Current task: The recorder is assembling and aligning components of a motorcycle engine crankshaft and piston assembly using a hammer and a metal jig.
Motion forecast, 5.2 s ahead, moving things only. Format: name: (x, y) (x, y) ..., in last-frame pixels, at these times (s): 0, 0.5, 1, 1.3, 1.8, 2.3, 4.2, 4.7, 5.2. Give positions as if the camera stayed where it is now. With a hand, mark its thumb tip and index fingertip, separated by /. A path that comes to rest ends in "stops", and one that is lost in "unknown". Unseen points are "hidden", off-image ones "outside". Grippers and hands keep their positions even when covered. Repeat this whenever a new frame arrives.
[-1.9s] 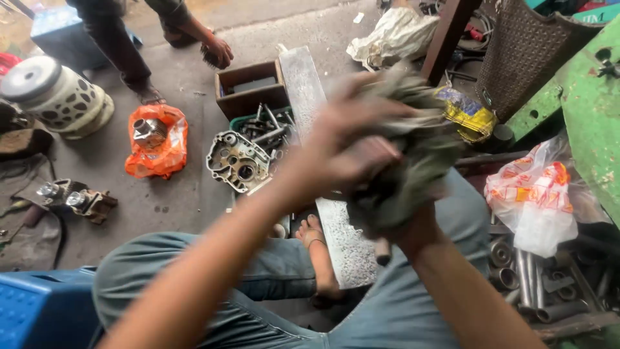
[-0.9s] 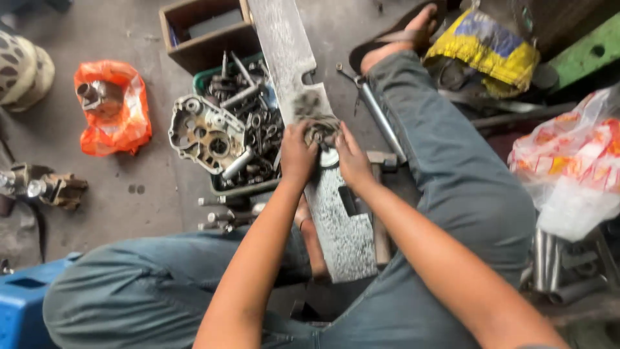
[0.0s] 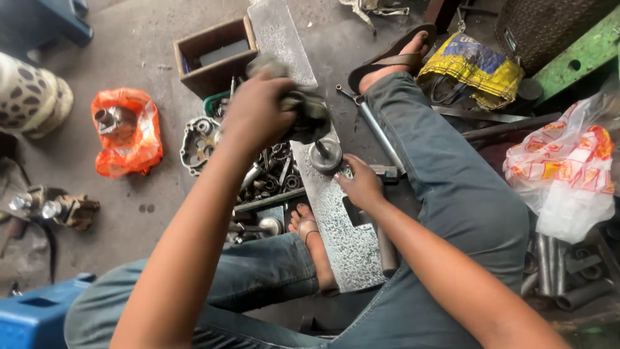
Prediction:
dirty olive-grey rag: (295, 107) (340, 142) (317, 192) (285, 216) (402, 195) (393, 242) (550, 251) stops
steel crankshaft with connecting rod: (325, 155) (334, 166) (322, 157) stops
left hand: (290, 114)/(299, 95) (325, 155)/(335, 141) (320, 196)/(313, 172) (288, 209)/(294, 197) (424, 341)/(428, 308) (361, 208)/(388, 210) unknown
right hand: (337, 176)/(345, 155) (344, 178)/(350, 161) (338, 186)/(333, 163) (301, 320)/(291, 278) (440, 202)/(407, 191) (409, 315)/(397, 257) outside outside outside

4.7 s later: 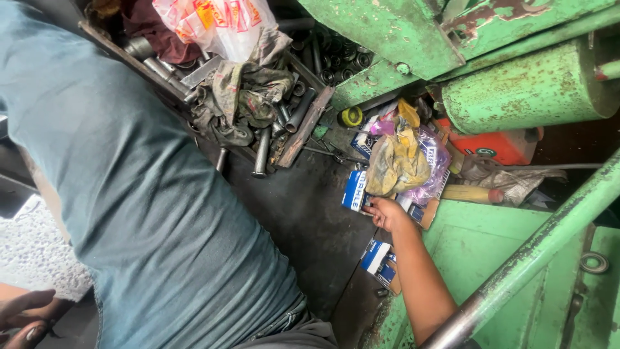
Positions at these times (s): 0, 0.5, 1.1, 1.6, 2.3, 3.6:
small blue and white MAHLE box: hidden (373, 205) outside outside outside outside
right hand: (372, 198)/(370, 199) (369, 205)/(378, 204) outside outside outside outside

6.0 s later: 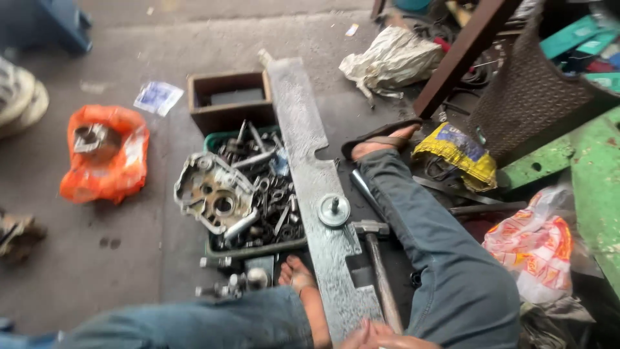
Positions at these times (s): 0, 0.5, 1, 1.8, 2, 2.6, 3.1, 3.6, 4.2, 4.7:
steel crankshaft with connecting rod: (333, 209) (333, 209) (333, 209) (333, 209) (333, 209) (333, 209) (333, 209) (333, 209) (333, 209) (324, 218)
small blue and white MAHLE box: hidden hidden (354, 316) (361, 227) (367, 224) (383, 231) (386, 276) (450, 236) hidden hidden
bearing in clear plastic wrap: hidden hidden hidden hidden hidden hidden hidden (364, 287) (339, 250) hidden

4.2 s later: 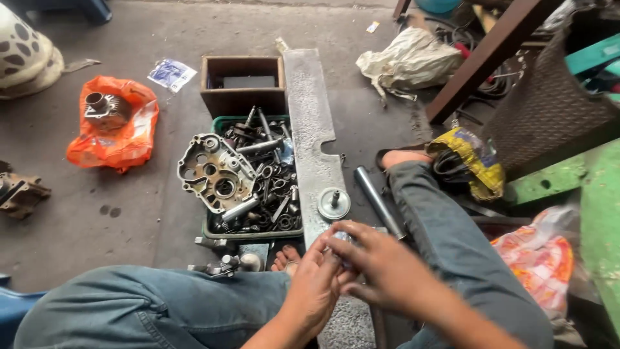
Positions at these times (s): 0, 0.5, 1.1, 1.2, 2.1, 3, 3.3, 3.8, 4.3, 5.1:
sledge hammer with wooden handle: (363, 288) (363, 288) (363, 288) (363, 288) (363, 288) (363, 288) (363, 288) (384, 253) (396, 246) (395, 223)
bearing in clear plastic wrap: (340, 242) hidden hidden hidden (336, 286) stops
steel ball bearing: hidden hidden hidden hidden (347, 240) (337, 186) (339, 202) stops
crumpled blue plastic wrapper: hidden hidden hidden hidden (353, 245) (279, 88) (279, 88) hidden hidden hidden
hollow steel driver tube: hidden hidden hidden hidden hidden hidden hidden (263, 164) (354, 186) (347, 184)
left hand: (333, 249)/(339, 225) (336, 292)/(352, 279) (338, 297)/(339, 254) (341, 281)/(334, 246) (348, 251)/(344, 240) (258, 185)/(255, 179) (254, 196)/(251, 198) (271, 171)/(264, 159) (377, 194)/(358, 180) (367, 190)/(360, 194)
right hand: (354, 269)/(343, 221) (323, 200)/(326, 191) (320, 199)/(323, 194) (330, 193)/(328, 191) (354, 213)/(336, 219) (339, 176)/(332, 177) (361, 193)/(360, 182) (359, 262)/(375, 258) (373, 225)/(383, 223) (383, 217)/(388, 218)

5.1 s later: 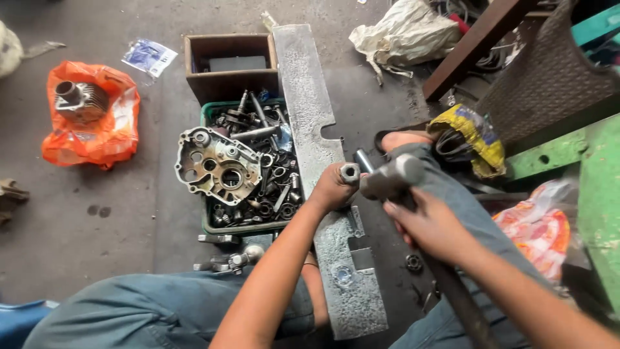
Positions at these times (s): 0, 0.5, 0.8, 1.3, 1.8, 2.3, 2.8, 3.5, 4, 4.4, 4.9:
sledge hammer with wooden handle: (418, 225) (396, 213) (512, 182) (413, 225) (400, 215) (393, 271) (389, 293) stops
steel ball bearing: (339, 194) (339, 194) (339, 194) (339, 194) (339, 194) (339, 194) (339, 194) (339, 194) (339, 194) (334, 206) (339, 207)
hollow steel driver tube: (349, 174) (351, 170) (357, 174) (358, 173) (351, 173) (313, 131) (319, 216) (306, 172) (308, 196) (307, 204) (312, 197)
left hand: (369, 179)/(362, 183) (367, 181)/(364, 181) (373, 181)/(366, 184) (369, 188)/(369, 186) (364, 181)/(363, 177) (341, 145)/(330, 158) (312, 225)/(319, 217) (310, 189)/(310, 187) (320, 206)/(308, 207) (320, 209)/(306, 215) (325, 208)/(315, 211)
right hand: (389, 208)/(393, 208) (366, 198)/(375, 195) (503, 204)/(486, 207) (388, 222)/(390, 219) (367, 199)/(371, 189) (383, 243)/(389, 239) (354, 233)/(361, 195) outside unknown

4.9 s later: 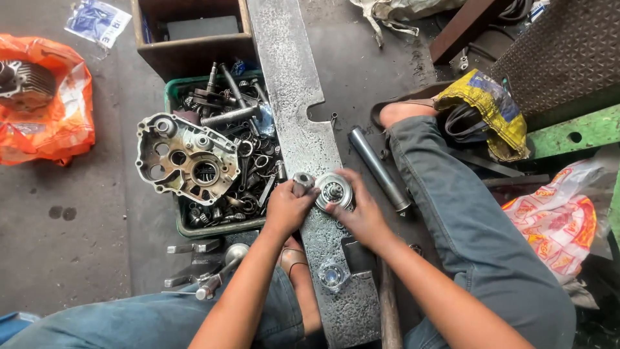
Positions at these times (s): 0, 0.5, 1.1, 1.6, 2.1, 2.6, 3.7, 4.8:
steel crankshaft with connecting rod: (332, 192) (332, 198) (330, 201) (332, 198) (332, 192) (332, 189) (339, 204) (339, 204)
sledge hammer with wooden handle: (387, 291) (387, 291) (387, 291) (387, 291) (387, 291) (387, 291) (393, 273) outside
steel ball bearing: (333, 192) (332, 201) (330, 205) (332, 202) (332, 196) (332, 193) (348, 198) hidden
hollow steel driver tube: (302, 182) (298, 189) (295, 191) (298, 190) (299, 184) (299, 182) (320, 159) (342, 182)
left hand: (317, 195)/(306, 197) (316, 199)/(316, 189) (314, 200)/(314, 191) (316, 200)/(316, 191) (317, 194)/(316, 185) (317, 191)/(315, 183) (352, 162)/(329, 170) (363, 193)/(349, 197)
right hand: (326, 208)/(343, 173) (330, 216)/(335, 196) (330, 219)/(331, 201) (336, 214)/(328, 195) (332, 210)/(328, 189) (332, 206)/(329, 186) (379, 250)/(392, 244) (423, 259)/(424, 218)

